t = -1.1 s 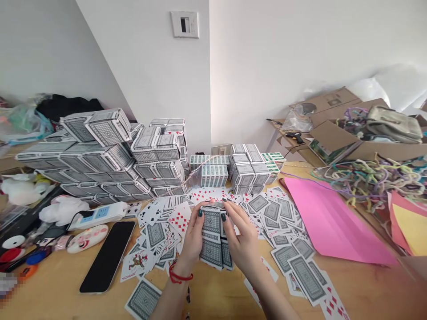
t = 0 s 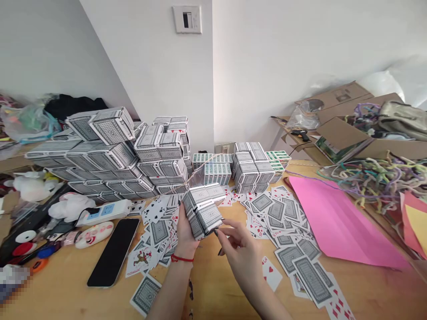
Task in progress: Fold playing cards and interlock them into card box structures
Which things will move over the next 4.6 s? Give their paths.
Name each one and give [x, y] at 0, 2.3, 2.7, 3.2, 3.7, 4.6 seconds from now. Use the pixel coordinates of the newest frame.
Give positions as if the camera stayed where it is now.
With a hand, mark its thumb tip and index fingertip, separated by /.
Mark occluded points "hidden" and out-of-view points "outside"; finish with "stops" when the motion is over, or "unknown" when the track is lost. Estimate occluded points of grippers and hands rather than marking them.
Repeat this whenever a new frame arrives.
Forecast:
interlocked playing card box structure: [203, 212] [207, 218] [212, 226] [216, 222] [224, 224] [215, 236]
left hand: [185, 203]/[197, 199] [192, 207]/[196, 201] [201, 210]/[201, 201] [205, 207]/[214, 206] [214, 220]/[209, 195] [214, 213]/[219, 204]
right hand: [221, 234]/[222, 229] [220, 244]/[213, 235] [213, 245]/[214, 214] [223, 250]/[234, 208] [231, 221]/[235, 204] [233, 225]/[232, 208]

